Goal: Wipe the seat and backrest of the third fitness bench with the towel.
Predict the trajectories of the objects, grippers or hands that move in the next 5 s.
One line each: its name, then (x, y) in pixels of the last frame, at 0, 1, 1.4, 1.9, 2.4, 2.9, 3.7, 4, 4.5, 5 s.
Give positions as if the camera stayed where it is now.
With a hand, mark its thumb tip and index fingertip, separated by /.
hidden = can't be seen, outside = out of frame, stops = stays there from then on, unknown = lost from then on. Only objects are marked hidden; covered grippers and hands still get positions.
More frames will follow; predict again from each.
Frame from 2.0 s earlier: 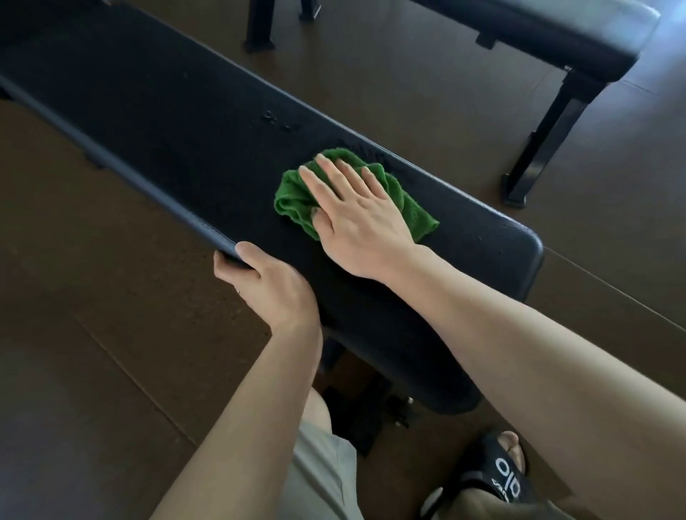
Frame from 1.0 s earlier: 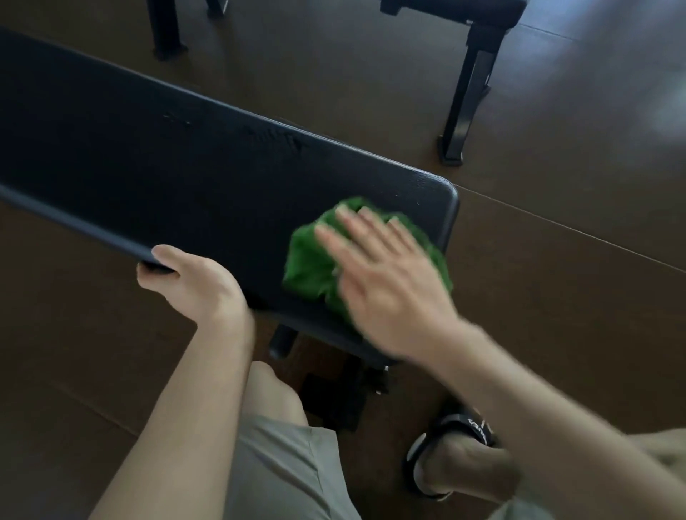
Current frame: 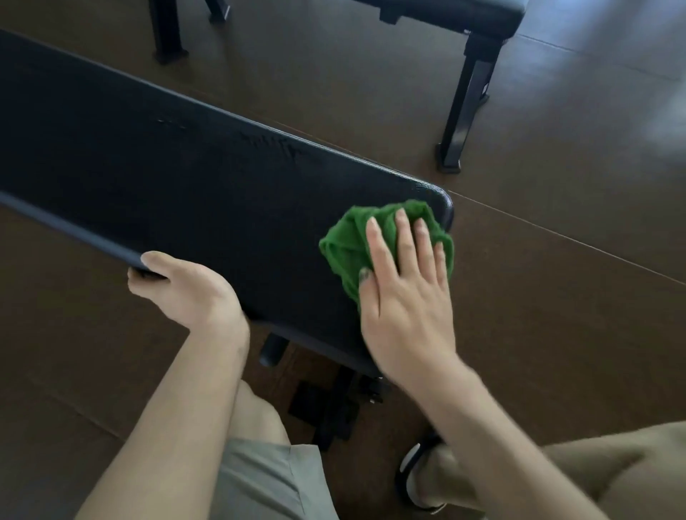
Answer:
green towel: (386, 247) (288, 160) (291, 256) (262, 234) (133, 207) (201, 245) (191, 166) (240, 244) (217, 142) (231, 187)
left hand: (148, 261)/(135, 264) (153, 262)/(140, 266) (151, 261)/(141, 265) (154, 257)/(142, 262) (63, 279)/(86, 273) (65, 226)/(43, 224) (63, 227)/(49, 233) (60, 222)/(47, 231) stops
right hand: (367, 268)/(375, 218) (272, 150)/(259, 116) (269, 281)/(245, 238) (241, 258)/(219, 214) (108, 228)/(80, 191) (175, 259)/(140, 221) (164, 172)/(145, 138) (217, 263)/(197, 219) (194, 145)/(172, 116) (210, 204)/(182, 173)

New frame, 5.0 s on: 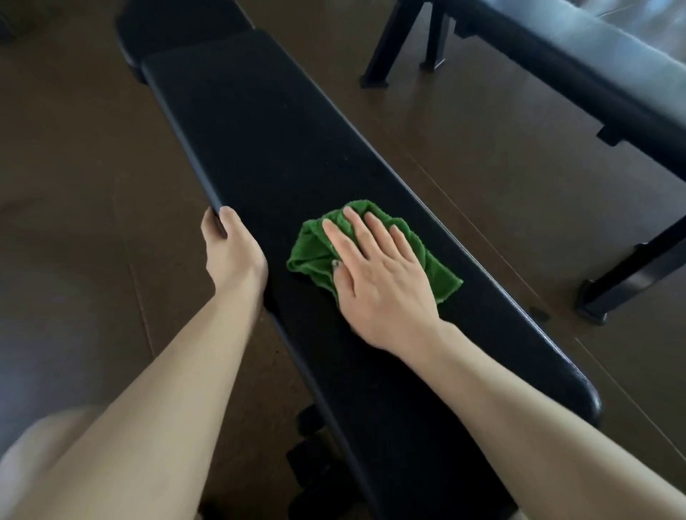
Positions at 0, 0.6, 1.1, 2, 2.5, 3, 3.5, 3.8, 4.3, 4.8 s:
green towel: (364, 255) (296, 251) (327, 147) (243, 176) (278, 163) (304, 145) (256, 184) (274, 154) (281, 129) (207, 127)
left hand: (221, 211)/(209, 205) (198, 189)/(198, 197) (172, 138)/(178, 151) (174, 135)/(185, 144) (175, 133)/(186, 143) (177, 134)/(197, 150) (180, 105)/(198, 142) (175, 101)/(198, 142) (182, 113)/(197, 147) (165, 93)/(212, 131)
right hand: (338, 263)/(331, 220) (262, 258)/(272, 213) (299, 140)/(323, 114) (213, 181)/(234, 150) (251, 163)/(275, 136) (283, 135)/(302, 110) (230, 185)/(237, 150) (249, 152)/(254, 120) (261, 123)/(272, 93) (187, 133)/(203, 105)

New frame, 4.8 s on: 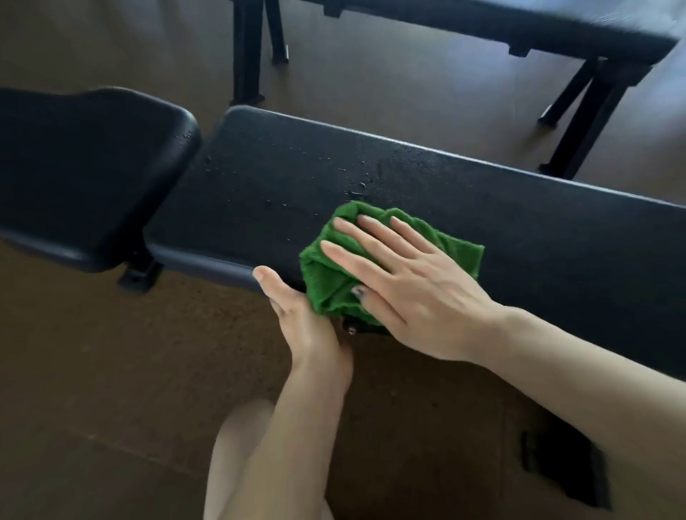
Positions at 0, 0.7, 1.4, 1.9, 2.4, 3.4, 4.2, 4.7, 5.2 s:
green towel: (377, 261) (375, 270) (352, 248) (378, 190) (394, 155) (233, 236) (258, 128) (244, 135) (209, 167)
left hand: (260, 261)/(294, 262) (240, 272)/(295, 251) (256, 276)/(308, 241) (211, 247)/(221, 273) (201, 254)/(211, 277) (147, 293)/(200, 267) (118, 221)/(164, 220) (136, 223)/(173, 221) (40, 153)/(86, 164)
right hand: (360, 286)/(332, 240) (361, 302)/(328, 254) (334, 266)/(292, 235) (358, 203)/(340, 166) (371, 150)/(368, 117) (231, 281)/(182, 255) (247, 123)/(253, 100) (228, 134)/(229, 103) (181, 168)/(195, 137)

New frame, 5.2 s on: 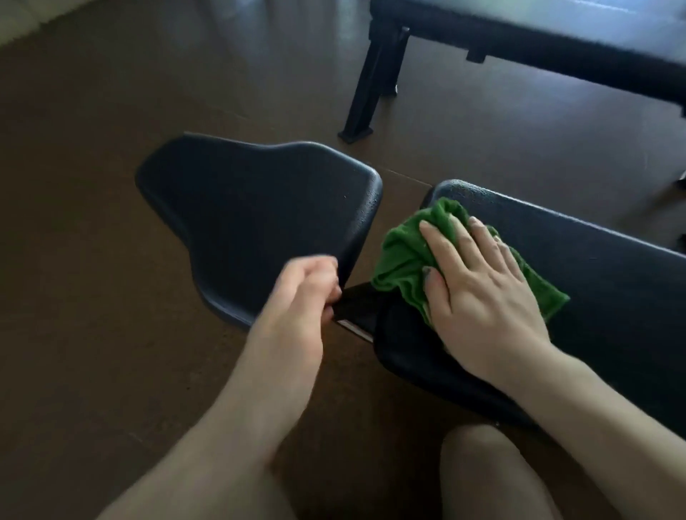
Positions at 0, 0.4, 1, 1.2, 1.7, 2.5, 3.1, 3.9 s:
green towel: (450, 263) (428, 219) (274, 172) (298, 151) (333, 220) (358, 199) (236, 235) (312, 266)
left hand: (324, 254)/(344, 258) (230, 145)/(214, 133) (211, 143)/(212, 129) (210, 141)/(212, 129) (215, 140)/(211, 133) (211, 135)/(212, 132) (133, 144)/(165, 135) (135, 143)/(164, 134)
right hand: (428, 266)/(424, 220) (424, 182)/(424, 180) (247, 170)/(268, 135) (283, 134)/(299, 132) (316, 231)/(361, 212) (356, 196)/(392, 191) (212, 256)/(226, 209) (296, 282)/(338, 257)

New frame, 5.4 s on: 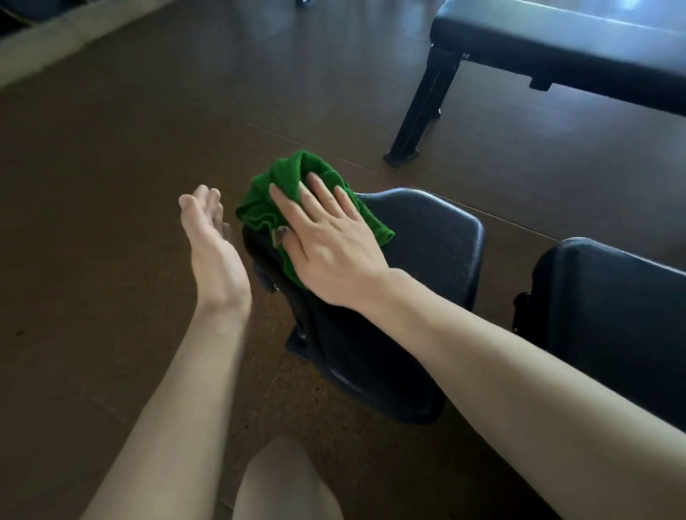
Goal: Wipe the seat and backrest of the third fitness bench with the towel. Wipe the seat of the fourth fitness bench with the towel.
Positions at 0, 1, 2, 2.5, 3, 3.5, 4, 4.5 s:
green towel: (302, 209) (397, 242) hidden hidden hidden outside outside outside
left hand: (187, 203)/(198, 190) (309, 214)/(263, 199) unknown
right hand: (285, 228)/(278, 185) (404, 253)/(402, 224) unknown

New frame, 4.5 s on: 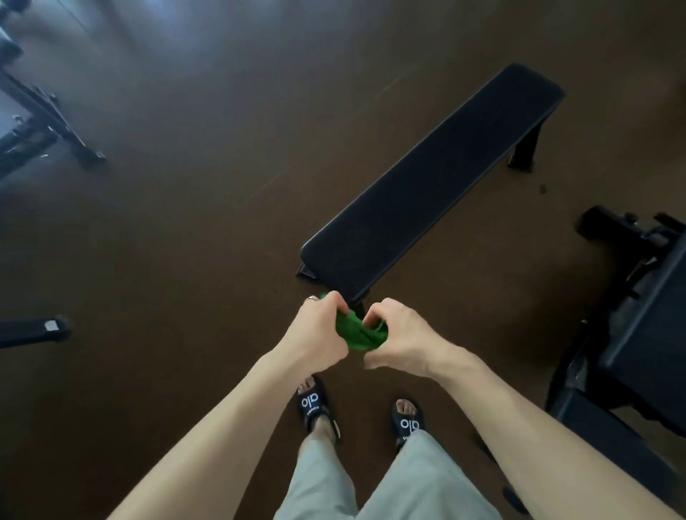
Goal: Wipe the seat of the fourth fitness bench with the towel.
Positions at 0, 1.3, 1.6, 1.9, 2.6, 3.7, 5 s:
green towel: (358, 330) (358, 247) (358, 235) (343, 259) (332, 270) (361, 263) (377, 260)
left hand: (337, 344)/(347, 309) (302, 234)/(312, 236) (302, 236)/(311, 235) stops
right hand: (366, 361)/(365, 334) (345, 249)/(354, 236) (343, 231)/(351, 215) (329, 256)/(335, 240) (317, 271)/(321, 254) (352, 259)/(365, 246) (375, 261)/(390, 254)

